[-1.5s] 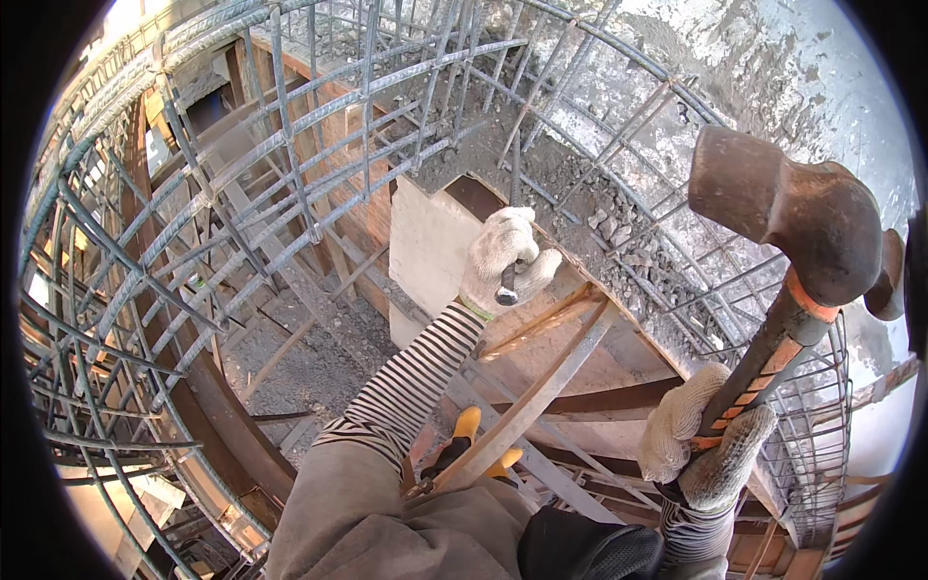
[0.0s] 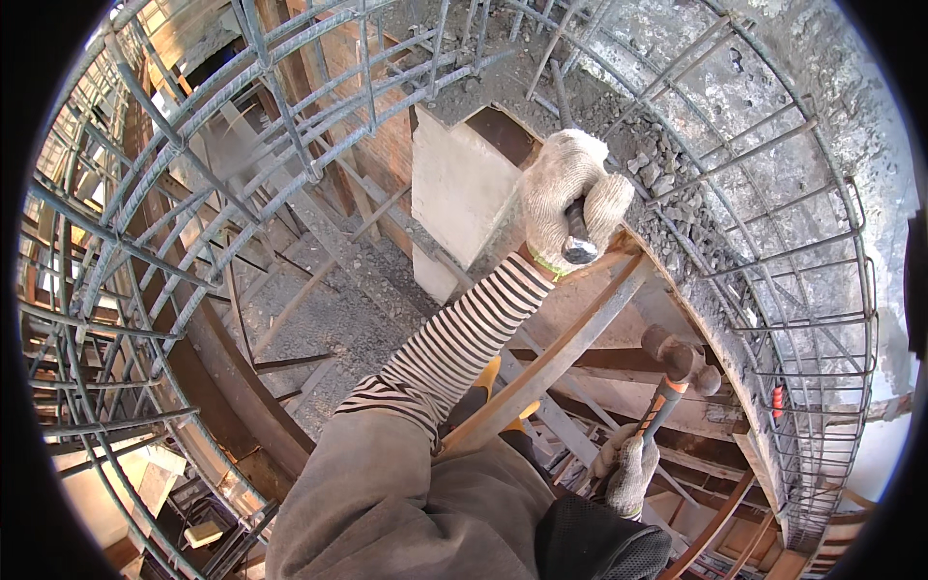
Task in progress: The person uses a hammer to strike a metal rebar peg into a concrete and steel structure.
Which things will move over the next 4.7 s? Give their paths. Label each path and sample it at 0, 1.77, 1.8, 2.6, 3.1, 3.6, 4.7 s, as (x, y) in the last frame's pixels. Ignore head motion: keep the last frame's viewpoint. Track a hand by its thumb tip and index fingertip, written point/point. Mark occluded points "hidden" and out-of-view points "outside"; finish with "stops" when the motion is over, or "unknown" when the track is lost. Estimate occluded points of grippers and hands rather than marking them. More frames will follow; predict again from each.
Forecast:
ball-peen hammer with orange and black handle: (673, 386) (660, 419) (661, 419) (759, 544) (725, 356) (723, 335) (604, 411)
metal rebar peg: (573, 203) (627, 227) (631, 227) (680, 208) (687, 208) (667, 225) (493, 162)
left hand: (618, 187)/(604, 173) (668, 262)/(655, 238) (668, 267)/(658, 244) (725, 204)/(690, 198) (717, 192)/(695, 193) (694, 219)/(669, 213) (520, 93)/(531, 101)
right hand: (639, 434)/(620, 440) (614, 449)/(598, 462) (615, 451)/(598, 462) (700, 486)/(694, 441) (685, 405)/(659, 391) (688, 383)/(652, 376) (600, 447)/(570, 464)

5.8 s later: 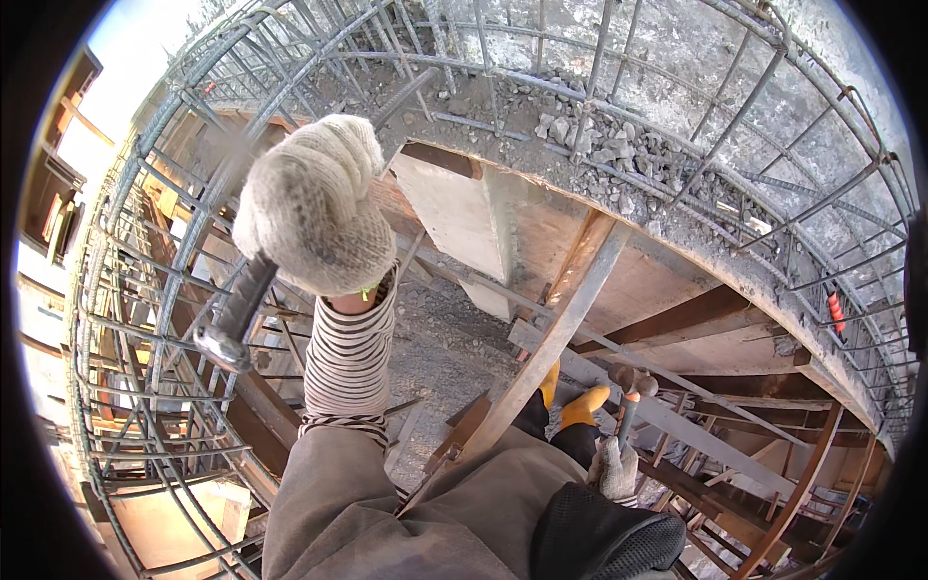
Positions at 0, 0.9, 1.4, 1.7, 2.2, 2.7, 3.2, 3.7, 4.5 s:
ball-peen hammer with orange and black handle: (631, 399) (666, 379) (641, 391) (642, 383) (677, 162) (648, 177) (619, 279) (706, 322) (839, 247)
metal rebar peg: (297, 217) (534, 222) (490, 213) (521, 182) (534, 77) (537, 124) (531, 170) (515, 182) (503, 211)
left hand: (303, 191)/(342, 201) (570, 211)/(548, 200) (560, 225)/(531, 228) (550, 153)/(532, 149) (565, 53)/(553, 50) (569, 114)/(547, 117) (557, 140)/(544, 143) (549, 159)/(521, 170) (528, 185)/(506, 195)
right hand: (613, 438)/(602, 453) (603, 403)/(599, 405) (596, 414)/(592, 418) (601, 417)/(598, 409) (721, 285)/(660, 291) (655, 286)/(614, 289) (611, 341)/(588, 341) (646, 391)/(603, 379) (771, 353)/(680, 374)

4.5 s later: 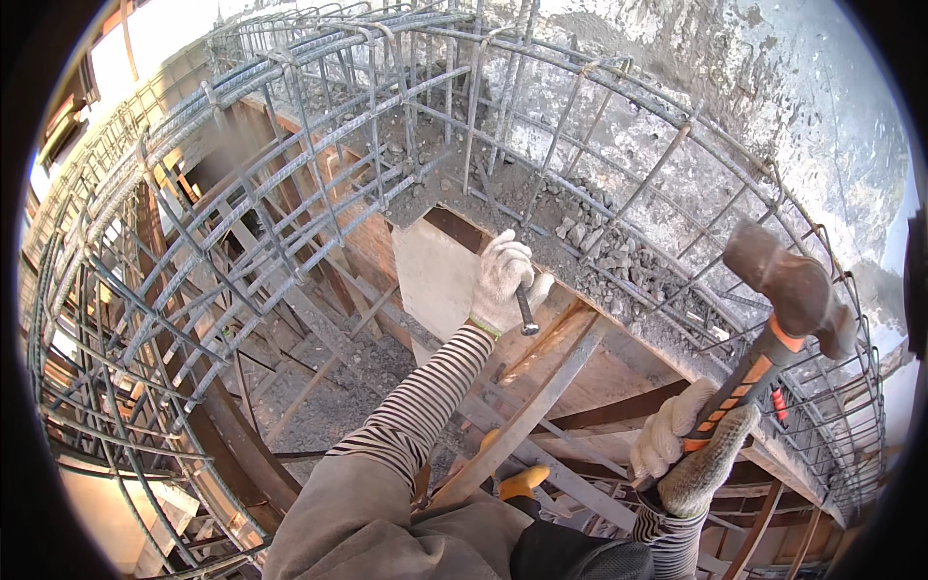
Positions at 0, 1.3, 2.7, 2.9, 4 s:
ball-peen hammer with orange and black handle: (780, 339) (691, 476) (706, 470) (618, 389) (613, 426)
metal rebar peg: (519, 291) (570, 279) (583, 289) stops
left hand: (543, 274)/(528, 279) (592, 272)/(580, 271) (603, 277)/(587, 281) (608, 277)/(593, 282) (610, 281)/(593, 283)
right hand: (731, 405)/(667, 424) (648, 487)/(629, 483) (639, 453)/(627, 458) (573, 417)/(570, 424) (571, 442)/(568, 450)

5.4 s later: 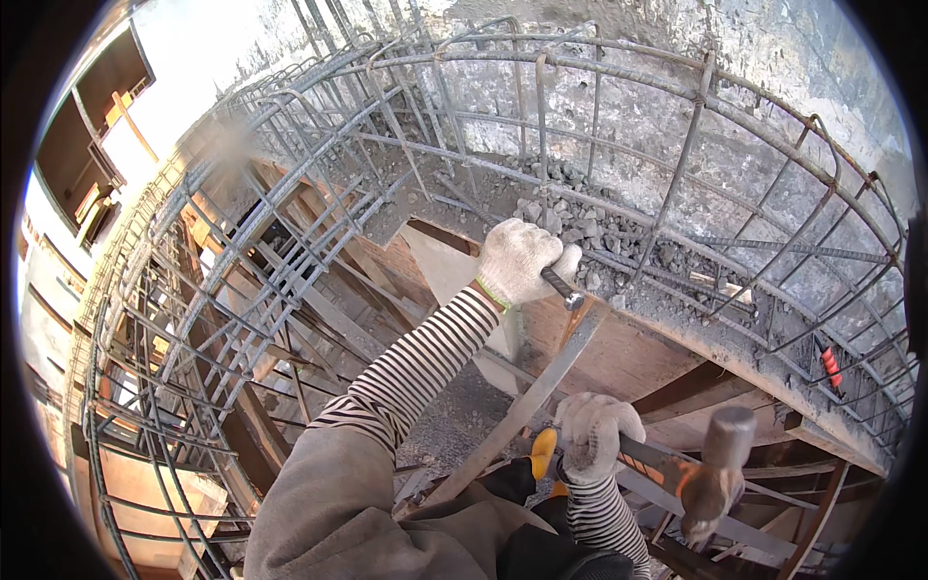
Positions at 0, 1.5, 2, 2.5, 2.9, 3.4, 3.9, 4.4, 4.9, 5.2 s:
ball-peen hammer with orange and black handle: (683, 478) (665, 317) (717, 385) (744, 469) (700, 440) (659, 397) (609, 311) (614, 305) (675, 318) (615, 306)
metal rebar peg: (547, 273) (527, 216) (535, 256) (540, 259) (535, 258) (546, 252) (545, 251) (494, 230) stops
left hand: (564, 263)/(542, 265) (556, 206)/(527, 216) (555, 234)/(535, 249) (556, 237)/(533, 250) (552, 241)/(530, 253) (567, 236)/(543, 245) (567, 240)/(546, 250) (563, 269)/(553, 246) (578, 288)/(559, 244) (580, 284)/(560, 239)
right hand: (574, 419)/(572, 415) (596, 390)/(595, 411) (603, 417)/(601, 431) (607, 410)/(611, 431) (581, 412)/(582, 415) (569, 382)/(565, 395) (565, 368)/(567, 380) (594, 368)/(594, 392) (643, 382)/(608, 400) (616, 358)/(595, 394)

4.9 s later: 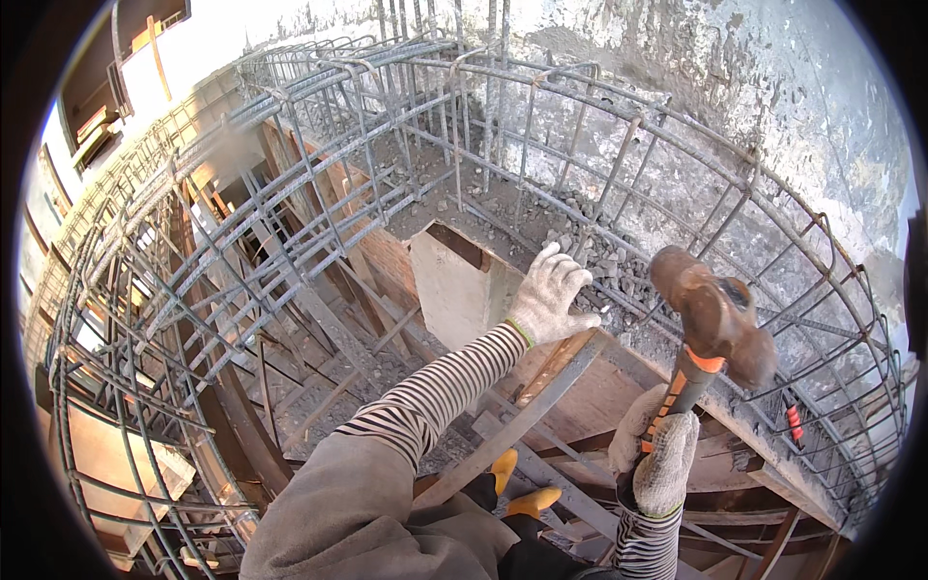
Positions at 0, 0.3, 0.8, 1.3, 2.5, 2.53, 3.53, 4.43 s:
ball-peen hammer with orange and black handle: (700, 361) (645, 344) (621, 407) (595, 482) (549, 511) (551, 513) (513, 269) (449, 248)
metal rebar peg: (528, 248) (533, 245) (528, 248) (570, 237) (470, 318) (457, 312) (461, 425) (455, 432)
left hand: (596, 321)/(588, 278) (598, 318)/(590, 273) (599, 293)/(572, 291) (586, 224)/(567, 221) (482, 419)/(493, 398) (472, 418)/(484, 397) (475, 417)/(472, 430) (477, 427)/(463, 447)
right hand: (672, 409)/(630, 423) (641, 388)/(611, 418) (616, 449)/(598, 472) (584, 507)/(575, 528) (543, 532)/(543, 546) (543, 533)/(544, 547) (502, 318)/(497, 336) (453, 279)/(464, 276)

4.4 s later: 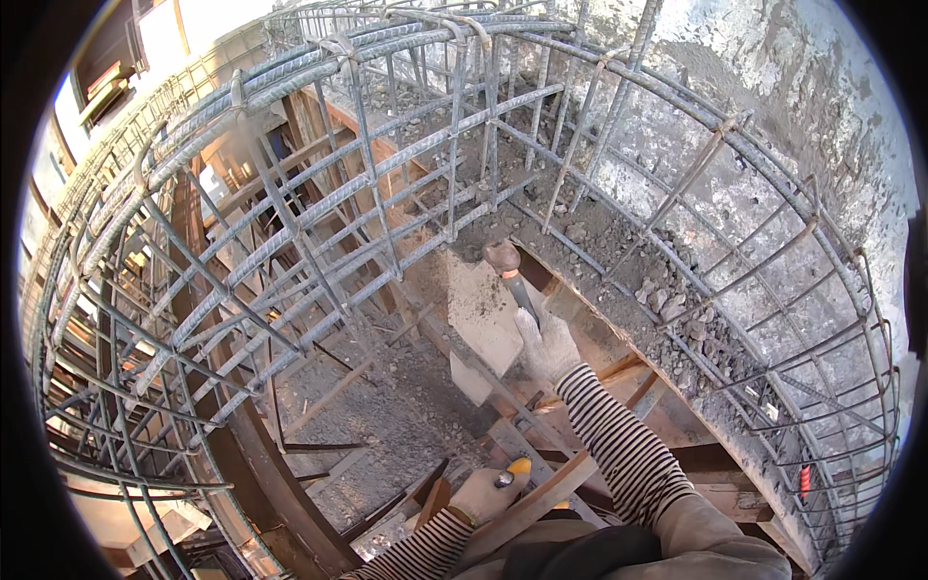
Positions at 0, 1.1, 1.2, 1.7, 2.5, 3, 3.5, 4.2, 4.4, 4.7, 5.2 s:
ball-peen hammer with orange and black handle: (512, 277) (492, 263) (485, 263) (496, 279) (479, 279) (487, 271) (517, 327) (486, 311) (495, 292) (504, 296) (565, 431)
metal rebar peg: (503, 480) (497, 532) (487, 547) (466, 540) (479, 541) (481, 543) (488, 547) (471, 542) (465, 545) (477, 537) (490, 542)
left hand: (530, 479)/(508, 492) (499, 503)/(487, 512) (493, 518)/(483, 528) (470, 518)/(467, 527) (484, 519)/(477, 527) (487, 522)/(479, 527) (492, 531)/(485, 531) (480, 531)/(478, 540) (470, 528)/(471, 541) (483, 521)/(479, 536) (502, 522)/(492, 532)
right hand: (518, 318)/(525, 309) (506, 306)/(509, 297) (508, 310)/(506, 301) (504, 318)/(510, 307) (499, 315)/(505, 303) (510, 312)/(512, 319) (545, 356)/(548, 379) (506, 334)/(511, 325) (510, 328)/(513, 320) (522, 341)/(529, 346) (593, 430)/(599, 415)

